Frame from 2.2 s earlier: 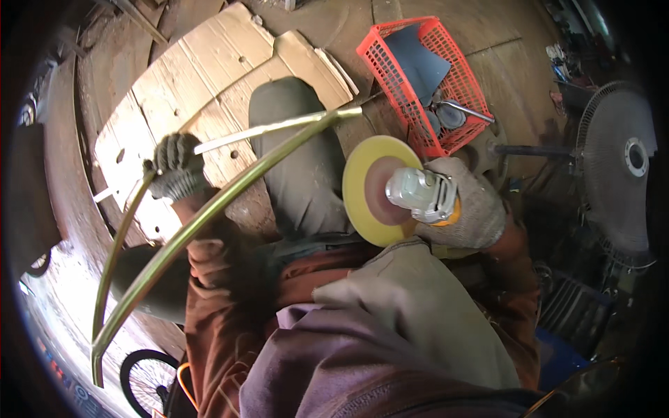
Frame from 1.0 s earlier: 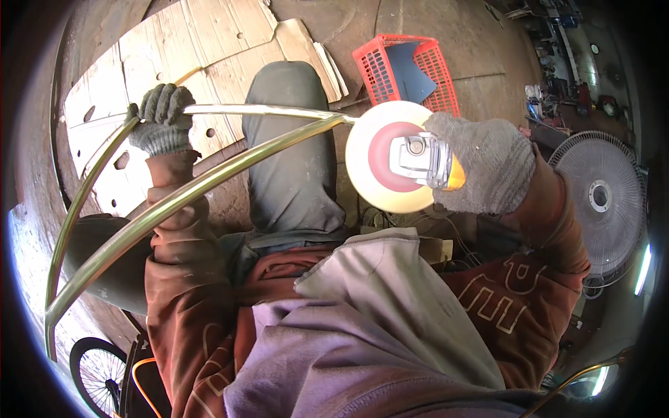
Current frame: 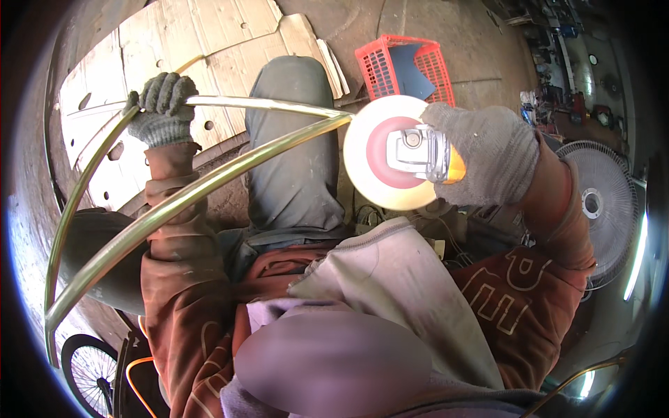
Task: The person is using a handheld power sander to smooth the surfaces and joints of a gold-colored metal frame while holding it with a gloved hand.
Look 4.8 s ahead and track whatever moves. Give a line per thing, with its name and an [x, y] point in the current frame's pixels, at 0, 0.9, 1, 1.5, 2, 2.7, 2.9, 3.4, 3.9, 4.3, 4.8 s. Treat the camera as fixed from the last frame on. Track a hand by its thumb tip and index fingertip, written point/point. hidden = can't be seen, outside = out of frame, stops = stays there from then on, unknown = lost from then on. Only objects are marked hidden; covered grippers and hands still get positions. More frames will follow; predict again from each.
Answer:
yellow handheld power sander with round disc: [417, 153] [421, 137] [420, 136] [410, 161] [428, 125] [427, 138] [419, 158] [413, 170] [414, 176] [410, 174] [413, 170]
right hand: [445, 173]/[433, 118] [457, 164]/[441, 113] [455, 161]/[440, 113] [442, 183]/[422, 124] [456, 154]/[441, 100] [453, 170]/[443, 120] [449, 186]/[435, 126] [443, 191]/[429, 137] [444, 197]/[429, 142] [440, 196]/[429, 148] [443, 194]/[429, 140]

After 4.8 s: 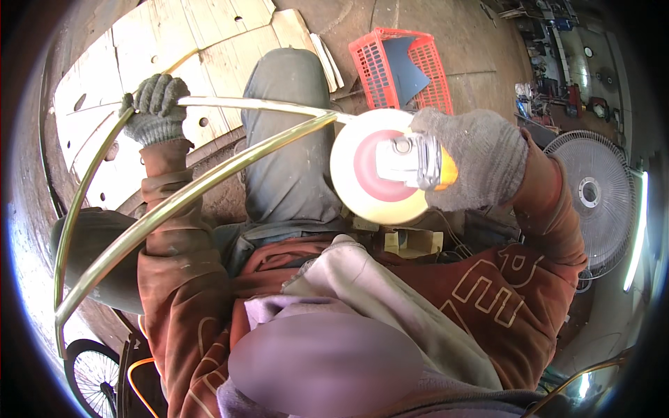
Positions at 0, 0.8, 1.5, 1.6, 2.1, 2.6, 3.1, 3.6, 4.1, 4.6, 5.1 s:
gold-colored tubular metal frame: [224, 101] [225, 101] [224, 103] [224, 102] [224, 102] [224, 102] [222, 104] [228, 92] [228, 90] [237, 80] [246, 70]
yellow handheld power sander with round disc: [408, 162] [421, 144] [415, 145] [411, 158] [406, 162] [414, 126] [410, 132] [396, 176] [390, 183] [390, 175] [384, 177]
left hand: [126, 95]/[139, 108] [124, 96]/[137, 111] [123, 95]/[136, 112] [124, 95]/[136, 111] [124, 94]/[136, 111] [125, 95]/[137, 111] [124, 94]/[135, 110] [131, 55]/[141, 76] [134, 52]/[142, 73] [148, 21]/[156, 41] outside/[178, 12]
right hand: [438, 186]/[423, 132] [447, 174]/[437, 122] [443, 178]/[430, 122] [443, 190]/[428, 131] [437, 192]/[420, 130] [440, 157]/[424, 111] [440, 161]/[424, 115] [421, 194]/[413, 149] [417, 198]/[411, 156] [418, 190]/[401, 141] [408, 195]/[393, 144]

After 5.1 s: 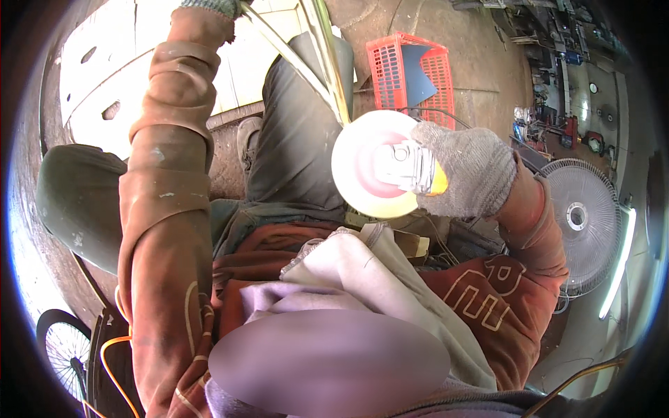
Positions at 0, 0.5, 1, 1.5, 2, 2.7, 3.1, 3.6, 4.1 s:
gold-colored tubular metal frame: [276, 42] [279, 40] [296, 39] [308, 39] [310, 41] [295, 42] [278, 56] [266, 55] [263, 52]
yellow handheld power sander with round disc: [405, 167] [405, 174] [406, 175] [410, 169] [423, 162] [443, 172] [449, 183] [449, 186] [424, 190]
left hand: outside outside outside outside outside outside [205, 4]/[226, 12] outside outside
right hand: [425, 188]/[417, 136] [429, 198]/[419, 145] [424, 202]/[419, 149] [430, 197]/[428, 150] [437, 192]/[433, 145] [454, 204]/[456, 159] [461, 213]/[466, 164] [461, 216]/[463, 164] [438, 219]/[441, 164]

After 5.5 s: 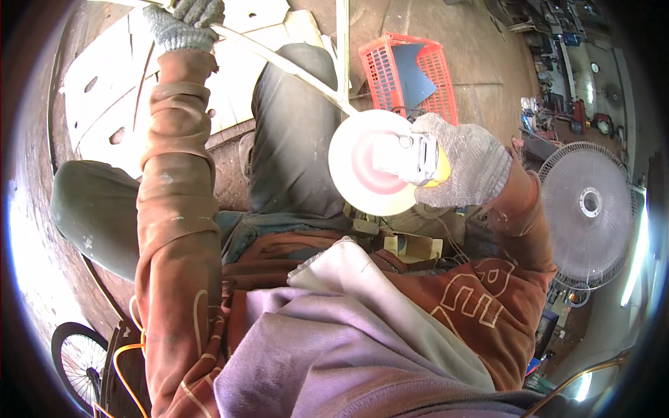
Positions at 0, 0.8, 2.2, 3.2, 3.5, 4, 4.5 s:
gold-colored tubular metal frame: [257, 48] [254, 51] [254, 52] [256, 27] [236, 28] [235, 19] [225, 22]
yellow handheld power sander with round disc: [405, 158] [428, 138] [399, 165] [428, 187] [423, 196] [417, 182] [406, 152]
left hand: [145, 6]/outside [150, 9]/[173, 14] [149, 9]/[177, 13] outside unknown
right hand: [421, 183]/[418, 135] [440, 173]/[435, 131] [411, 187]/[405, 143] [436, 212]/[444, 167] [430, 219]/[439, 172] [429, 205]/[436, 162] [419, 182]/[422, 133]

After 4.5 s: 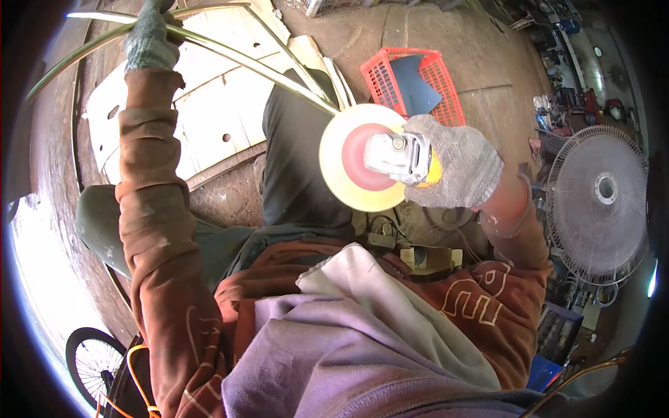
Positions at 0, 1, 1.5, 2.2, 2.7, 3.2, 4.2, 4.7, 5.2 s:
gold-colored tubular metal frame: [230, 53] [234, 41] [227, 54] [229, 52] [241, 53] [250, 67] [245, 69] [187, 89] [110, 107]
yellow handheld power sander with round disc: [395, 157] [419, 191] [396, 175] [390, 152] [391, 168] [395, 184] [395, 174] [410, 117] [368, 96]
left hand: [154, 4]/[167, 4] outside outside/[161, 9] outside/[167, 14] [176, 4]/[172, 16] [199, 21]/[187, 32] [205, 32]/[195, 48] [179, 15]/[155, 38] unknown
right hand: [411, 185]/[408, 136] [426, 216]/[434, 171] [407, 197]/[408, 153] [408, 180]/[403, 132] [407, 191]/[403, 143] [410, 203]/[405, 157] [408, 196]/[408, 149] [419, 91]/[406, 73] [366, 101]/[361, 87]

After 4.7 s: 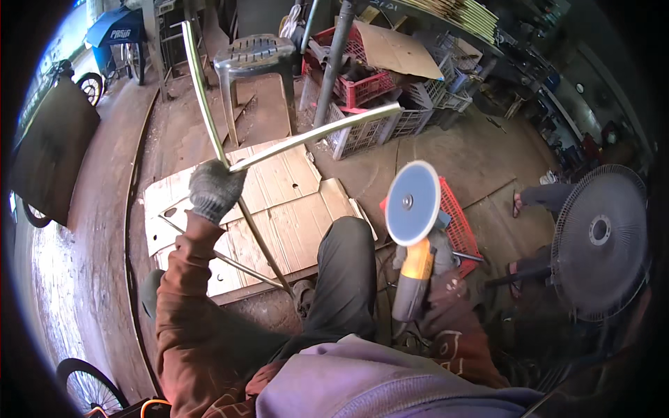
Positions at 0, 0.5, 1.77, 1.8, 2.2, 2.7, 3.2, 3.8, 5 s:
gold-colored tubular metal frame: [251, 225] [186, 216] [274, 212] [275, 213] [280, 214] [279, 214] [280, 212] [278, 208] [287, 207]
yellow handheld power sander with round disc: [416, 249] [384, 236] [433, 300] [429, 299] [406, 287] [396, 281] [413, 264] [399, 273] [394, 281]
left hand: [247, 166]/[227, 177] [124, 152]/[149, 145] [240, 178]/[232, 189] [242, 178]/[232, 191] [247, 184]/[232, 198] [246, 181]/[233, 198] [241, 174]/[229, 193] [242, 169]/[228, 188] [265, 169]/[251, 186]
right hand: [420, 227]/[411, 213] [381, 241]/[378, 229] [436, 316]/[439, 280] [434, 316]/[435, 280] [420, 302]/[409, 265] [414, 294]/[399, 258] [425, 284]/[418, 249] [415, 291]/[406, 259] [410, 297]/[398, 261]

